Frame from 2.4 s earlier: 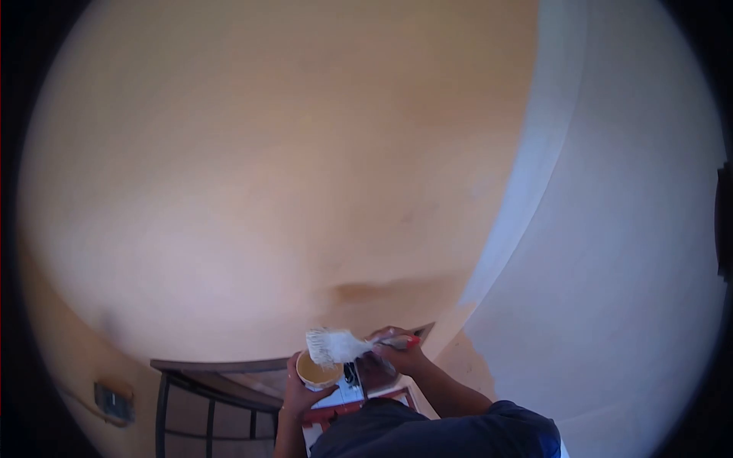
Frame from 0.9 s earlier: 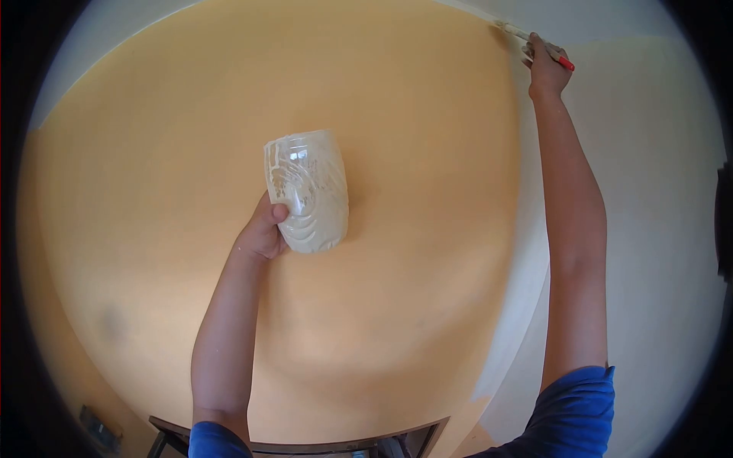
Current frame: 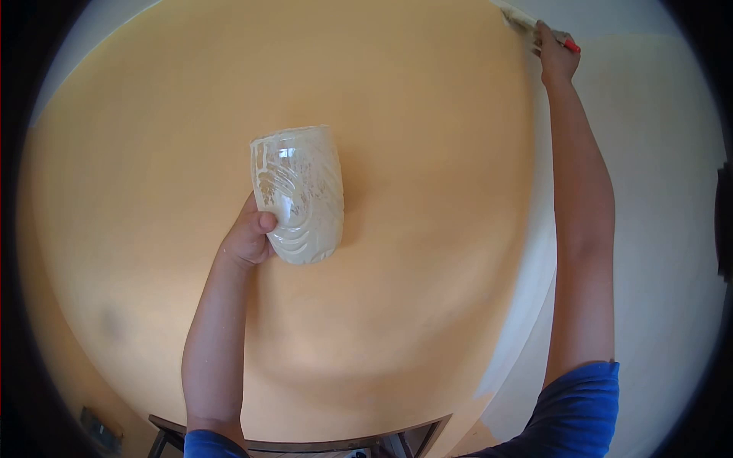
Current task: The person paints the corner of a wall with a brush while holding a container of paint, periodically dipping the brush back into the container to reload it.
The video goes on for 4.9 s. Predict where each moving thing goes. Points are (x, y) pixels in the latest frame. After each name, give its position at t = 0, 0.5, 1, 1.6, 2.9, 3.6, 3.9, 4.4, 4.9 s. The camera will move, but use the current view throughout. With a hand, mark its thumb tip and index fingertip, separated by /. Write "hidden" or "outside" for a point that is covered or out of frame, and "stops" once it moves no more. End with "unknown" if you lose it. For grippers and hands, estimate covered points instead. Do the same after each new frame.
paintbrush with red-tipped handle: (538, 29) (531, 11) (532, 9) (529, 32) (518, 4) outside (543, 97) (536, 6) (551, 110)
clear plastic paint container: (298, 195) (298, 193) (298, 192) (261, 172) stops
right hand: (538, 25)/(544, 33) (532, 8)/(540, 17) outside (525, 14)/(534, 23) outside outside (545, 80)/(555, 91) outside/(542, 8) (550, 90)/(558, 99)

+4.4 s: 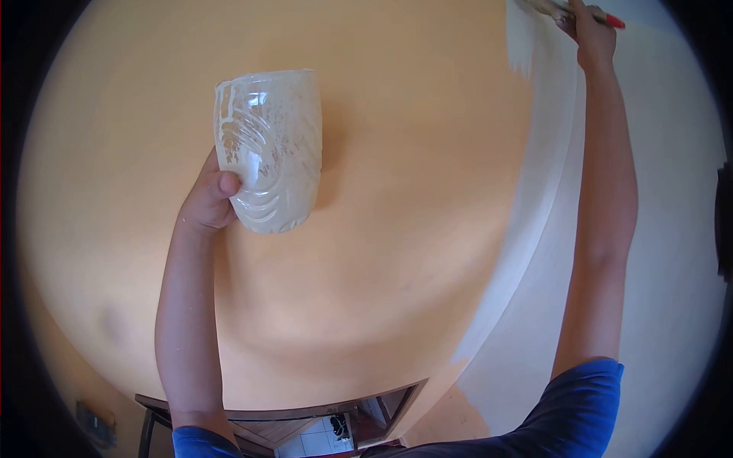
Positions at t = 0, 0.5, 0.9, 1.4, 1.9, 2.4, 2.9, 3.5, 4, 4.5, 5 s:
paintbrush with red-tipped handle: (567, 9) (562, 112) (572, 30) (547, 137) (555, 79) (548, 117) (545, 183) (576, 65) (587, 71) (575, 113) (558, 115)
left hand: (227, 180)/(266, 128) (225, 177)/(266, 126) (225, 176)/(267, 129) (223, 176)/(267, 128) (218, 175)/(269, 132) (213, 173)/(263, 132) (214, 173)/(263, 133) (216, 176)/(265, 130) (228, 179)/(276, 120) (230, 179)/(279, 121) unknown
right hand: (568, 3)/(573, 12) (566, 93)/(571, 103) (570, 25)/(574, 35) (550, 121)/(553, 131) (561, 74)/(564, 83) (550, 101)/(555, 113) (551, 176)/(557, 184) (576, 63)/(576, 73) (593, 62)/(596, 73) (579, 92)/(584, 103) (562, 107)/(569, 118)

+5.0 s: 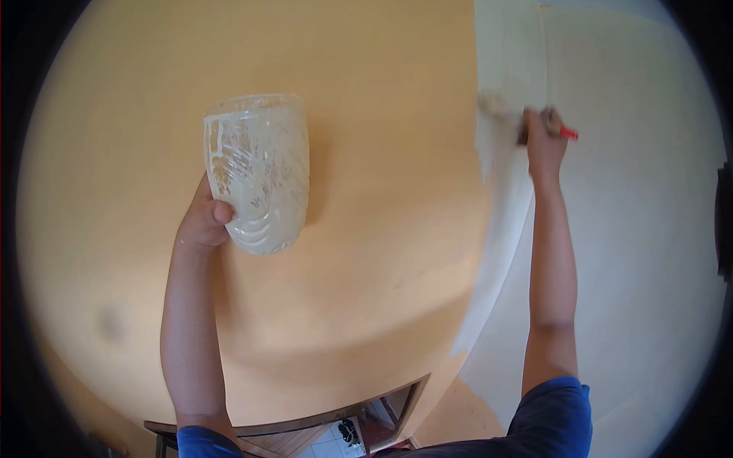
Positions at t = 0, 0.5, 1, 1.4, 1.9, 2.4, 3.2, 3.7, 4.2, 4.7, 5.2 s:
paintbrush with red-tipped handle: (525, 118) (514, 87) (506, 232) (520, 122) (500, 233) (501, 172) (521, 56) (512, 0) (525, 8) (542, 61) (504, 223)
clear plastic paint container: (264, 177) (259, 175) (255, 173) (253, 172) (253, 168) (258, 165) (293, 155) (310, 147) (273, 171) (272, 168) (264, 168)
right hand: (528, 110)/(535, 120) (515, 70)/(521, 82) (511, 216)/(517, 223) (522, 115)/(525, 127) (503, 216)/(508, 228) (508, 171)/(512, 178) (525, 48)/(528, 57) outside/(520, 6) (527, 6)/(527, 15) (547, 53)/(549, 63) (514, 211)/(519, 220)

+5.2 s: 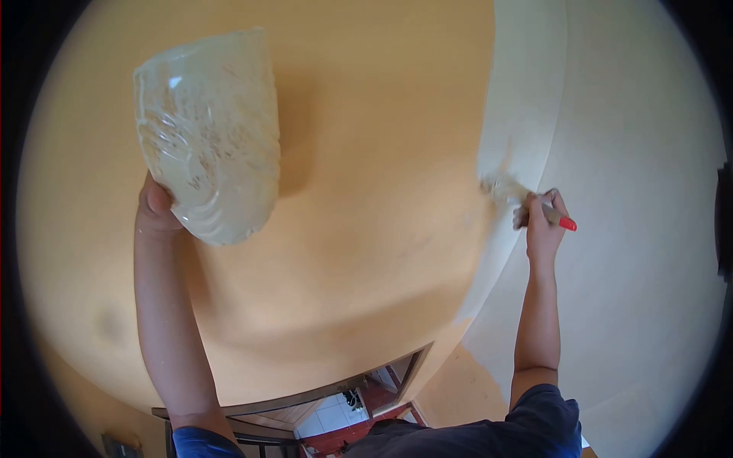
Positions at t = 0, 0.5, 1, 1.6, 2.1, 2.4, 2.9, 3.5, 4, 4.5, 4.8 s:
paintbrush with red-tipped handle: (527, 199) (523, 196) (540, 146) (513, 232) (512, 221) (496, 296) (543, 178) (512, 219) (526, 187) (502, 233) (538, 170)
clear plastic paint container: (211, 136) (207, 139) (185, 123) (189, 128) (199, 150) (273, 238) (303, 284) stops
left hand: (134, 202)/(200, 126) (134, 198)/(202, 131) (130, 172)/(197, 132) (143, 167)/(200, 127) (150, 194)/(198, 142) (246, 289)/(256, 210) (297, 348)/(294, 245) (289, 348)/(290, 244) (281, 348)/(289, 243) (287, 344)/(301, 244) (286, 345)/(299, 246)
right hand: (539, 187)/(545, 198) (529, 191)/(532, 199) (546, 140)/(546, 151) (517, 224)/(519, 231) (517, 219)/(518, 227) (500, 293)/(504, 292) (547, 179)/(547, 191) (518, 219)/(520, 230) (534, 177)/(532, 186) (508, 223)/(508, 235) (537, 158)/(535, 168)

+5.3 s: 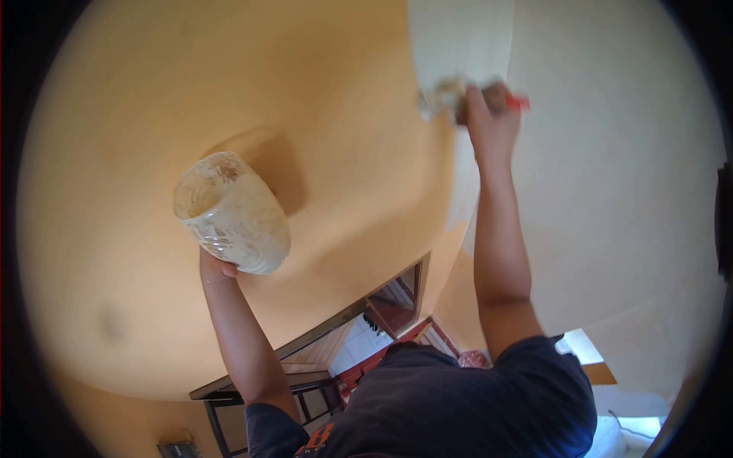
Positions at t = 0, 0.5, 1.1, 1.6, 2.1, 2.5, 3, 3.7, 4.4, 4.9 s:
paintbrush with red-tipped handle: (470, 101) (460, 157) (480, 102) (483, 86) (473, 178) (494, 100) (470, 179) (466, 153) (478, 179) (469, 168)
clear plastic paint container: (234, 213) (237, 216) (235, 219) (237, 219) (239, 220) (238, 219) (240, 224) (242, 226) (241, 229) (249, 230)
left hand: (228, 271)/(230, 186) (231, 275)/(226, 190) (231, 277)/(223, 187) (231, 273)/(222, 190) (234, 275)/(226, 191) (231, 277)/(227, 197) (237, 283)/(239, 187) (235, 301)/(230, 190) (233, 294)/(227, 192) (240, 309)/(236, 197)
right hand: (470, 87)/(475, 104) (463, 148)/(468, 158) (486, 100)/(489, 109) (489, 76)/(493, 86) (476, 171)/(479, 181) (500, 98)/(500, 105) (475, 175)/(484, 182) (468, 146)/(472, 156) (481, 174)/(485, 180) (470, 168)/(475, 173)

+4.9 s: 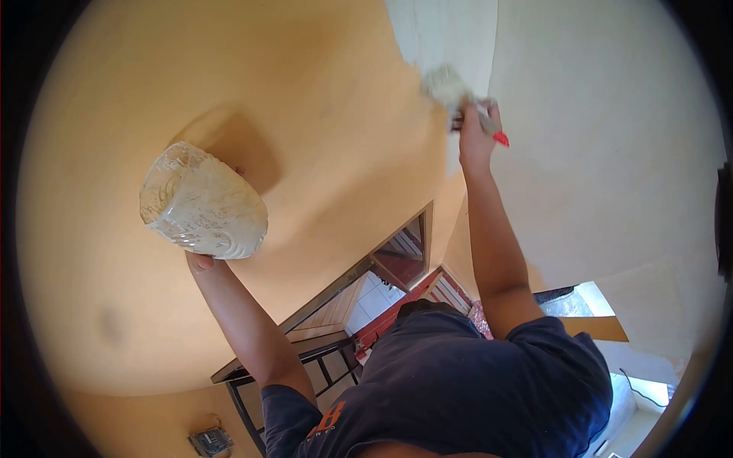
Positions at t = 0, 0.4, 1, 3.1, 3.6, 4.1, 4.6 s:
paintbrush with red-tipped handle: (466, 102) (483, 102) (464, 89) (460, 134) (454, 99) (451, 103) (475, 86)
left hand: (208, 296)/(186, 168) (207, 275)/(191, 165) (210, 279)/(192, 165) (214, 254)/(195, 172) stops
right hand: (467, 102)/(473, 107) (494, 104)/(496, 112) (469, 81)/(469, 88) (459, 123)/(461, 129) (460, 92)/(462, 95) (454, 101)/(458, 104) (476, 87)/(477, 87)

